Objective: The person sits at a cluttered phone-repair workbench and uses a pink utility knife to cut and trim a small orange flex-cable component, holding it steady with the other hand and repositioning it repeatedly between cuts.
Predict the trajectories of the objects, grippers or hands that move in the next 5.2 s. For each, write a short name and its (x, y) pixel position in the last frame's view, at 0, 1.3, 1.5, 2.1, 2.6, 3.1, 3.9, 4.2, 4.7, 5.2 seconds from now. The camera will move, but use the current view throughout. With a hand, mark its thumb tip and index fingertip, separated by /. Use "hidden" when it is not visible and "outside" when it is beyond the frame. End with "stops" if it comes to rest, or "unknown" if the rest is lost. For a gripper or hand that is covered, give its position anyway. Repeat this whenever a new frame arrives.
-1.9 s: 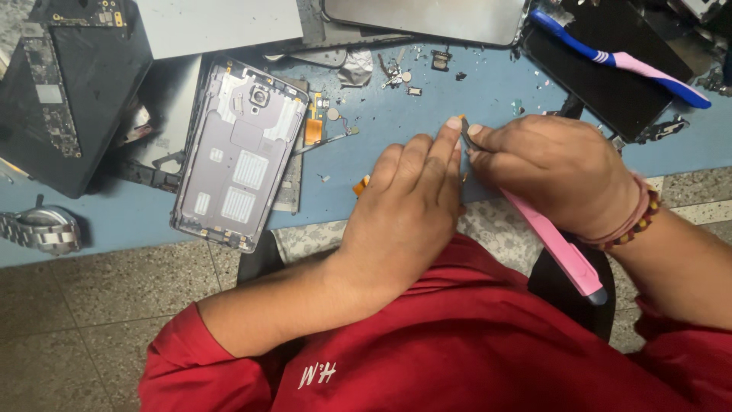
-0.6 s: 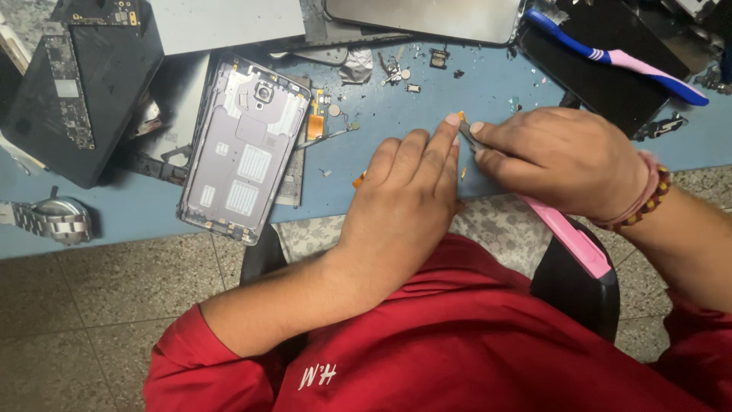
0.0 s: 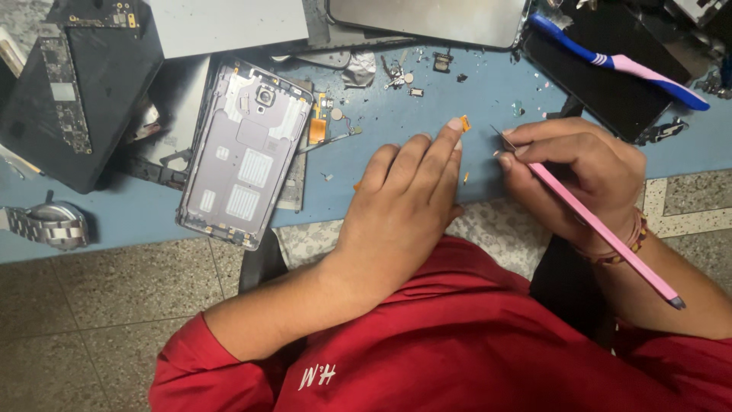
pink utility knife: (588, 217) (532, 319) (526, 319) (647, 287) (518, 238) (510, 238) (511, 235) (524, 229) (519, 232) (515, 231)
left hand: (448, 196)/(452, 144) (445, 214)/(450, 147) (444, 215)/(449, 147) (446, 207)/(449, 148) (437, 199)/(446, 149) (439, 195)/(449, 149) stops
right hand: (502, 163)/(527, 153) (520, 342)/(505, 322) (521, 341)/(499, 320) (579, 255)/(582, 256) (472, 186)/(483, 184) (469, 181)/(473, 181) (470, 179)/(475, 180) (471, 181)/(483, 181) (472, 179)/(478, 177) (470, 177)/(476, 176)

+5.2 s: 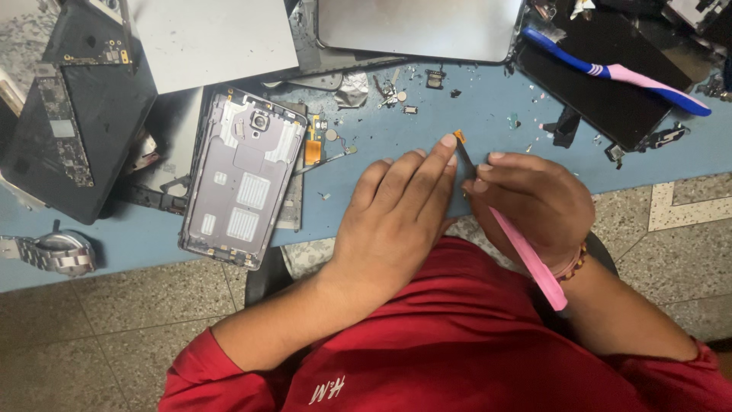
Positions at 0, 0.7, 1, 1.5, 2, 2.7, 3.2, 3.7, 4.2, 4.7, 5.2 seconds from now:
pink utility knife: (516, 238) (514, 239) (511, 238) (515, 237) (523, 232) (530, 227) (547, 224) (582, 212) (555, 219) (552, 221) (587, 203)
left hand: (440, 201)/(447, 157) (441, 204)/(447, 158) (439, 203)/(447, 158) (440, 203)/(447, 157) (438, 198)/(448, 158) (443, 195)/(449, 158) (448, 215)/(452, 160) (446, 220)/(443, 158) (431, 191)/(438, 165) (449, 200)/(460, 151) (464, 213)/(464, 152)
right hand: (470, 183)/(476, 183) (469, 184)/(478, 188) (467, 182)/(475, 184) (470, 179)/(472, 182) (475, 181)/(482, 184) (479, 177)/(493, 165) (482, 176)/(496, 165) (492, 171)/(509, 162) (485, 172)/(493, 165) (487, 174)/(495, 172) (487, 156)/(510, 152)

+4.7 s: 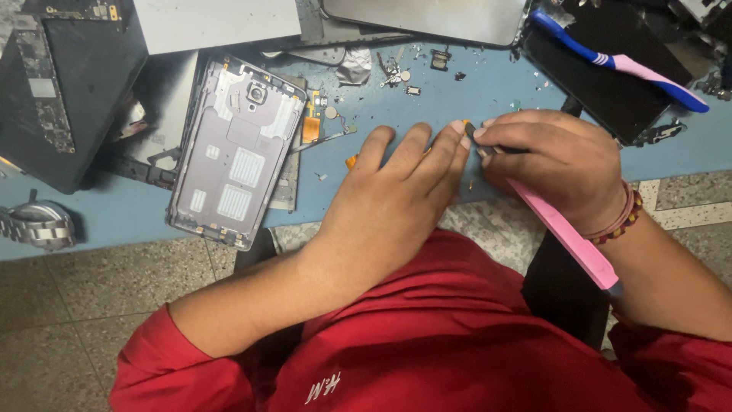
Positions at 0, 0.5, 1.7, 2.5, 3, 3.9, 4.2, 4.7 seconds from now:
pink utility knife: (547, 214) (583, 196) (565, 203) (596, 170) (601, 163) (585, 181) (595, 169) (609, 133)
left hand: (446, 190)/(459, 140) (460, 203)/(463, 140) (462, 203)/(465, 134) (457, 200)/(459, 133) (456, 199)/(458, 133) (456, 189)/(459, 139) stops
right hand: (485, 165)/(493, 162) (485, 145)/(509, 142) (479, 149)/(510, 149) (489, 127)/(507, 128) (492, 125)/(513, 128) (488, 138)/(510, 140) (489, 131)/(511, 135) (499, 116)/(518, 125)

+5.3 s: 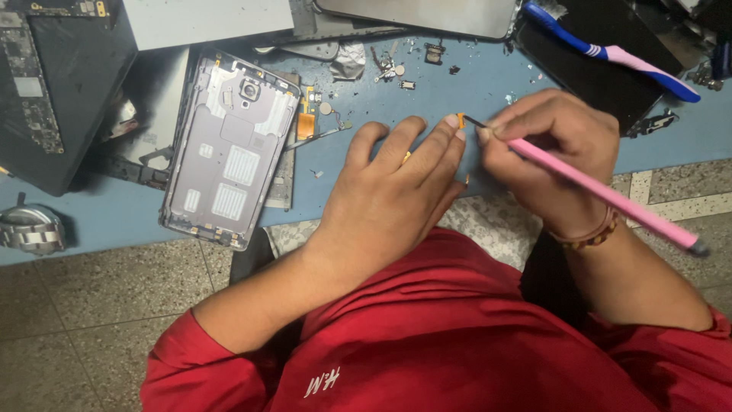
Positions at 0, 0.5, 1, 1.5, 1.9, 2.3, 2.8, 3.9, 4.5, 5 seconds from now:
pink utility knife: (583, 182) (521, 228) (507, 224) (508, 224) (514, 221) (537, 212) (593, 169) (532, 219) (518, 225) (514, 217)
right hand: (483, 127)/(504, 132) (456, 165)/(476, 166) (457, 161)/(472, 161) (457, 166)/(471, 161) (456, 167)/(472, 159) (469, 138)/(489, 142) (491, 127)/(511, 135) (466, 166)/(475, 158) (460, 167)/(474, 160) (453, 157)/(473, 153)

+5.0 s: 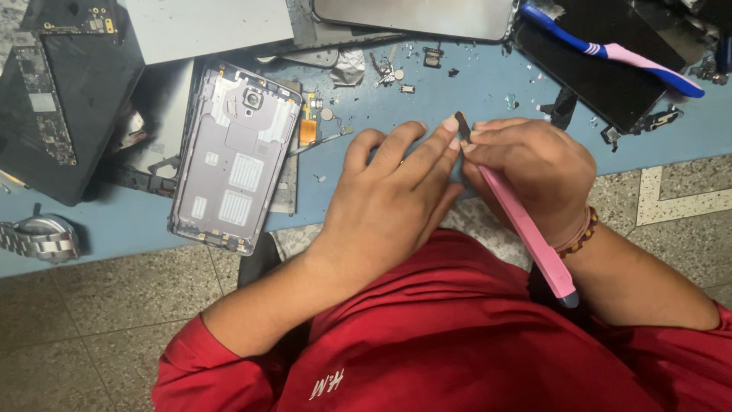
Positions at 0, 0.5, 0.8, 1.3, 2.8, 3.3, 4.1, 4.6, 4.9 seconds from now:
pink utility knife: (518, 217) (519, 223) (523, 224) (526, 222) (528, 221) (535, 216) (566, 199) (563, 199) (565, 215)
left hand: (452, 192)/(453, 141) (454, 190)/(455, 144) (455, 192)/(455, 147) (454, 192)/(455, 143) (455, 192)/(455, 143) (456, 191)/(457, 144) (454, 187)/(452, 140) (452, 191)/(447, 136) (459, 206)/(449, 139)
right hand: (456, 158)/(476, 154) (458, 163)/(481, 163) (459, 161)/(483, 162) (461, 162)/(484, 164) (460, 159)/(485, 159) (467, 157)/(492, 157) (473, 134)/(495, 136) (484, 145)/(501, 140) (476, 165)/(496, 153)

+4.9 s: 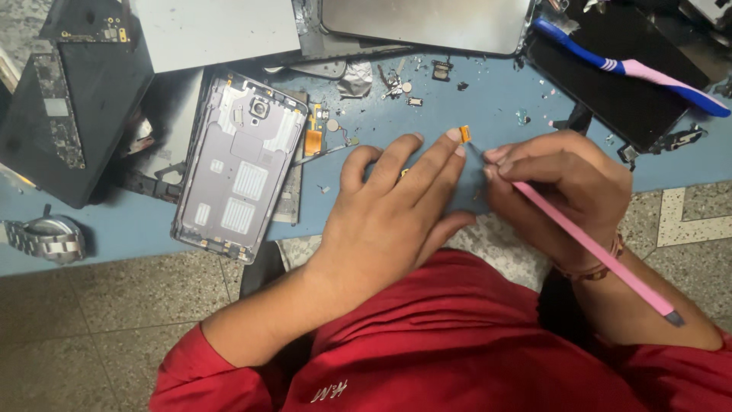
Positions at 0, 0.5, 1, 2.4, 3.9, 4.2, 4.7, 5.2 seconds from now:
pink utility knife: (578, 235) (590, 219) (602, 173) (603, 177) (598, 195) (570, 221) (602, 178) (603, 163)
right hand: (486, 179)/(507, 169) (492, 165)/(514, 159) (508, 133)/(532, 135) (504, 134)/(525, 144) (495, 141)/(519, 142) (481, 161)/(508, 162) (501, 137)/(526, 139) (504, 134)/(527, 137)

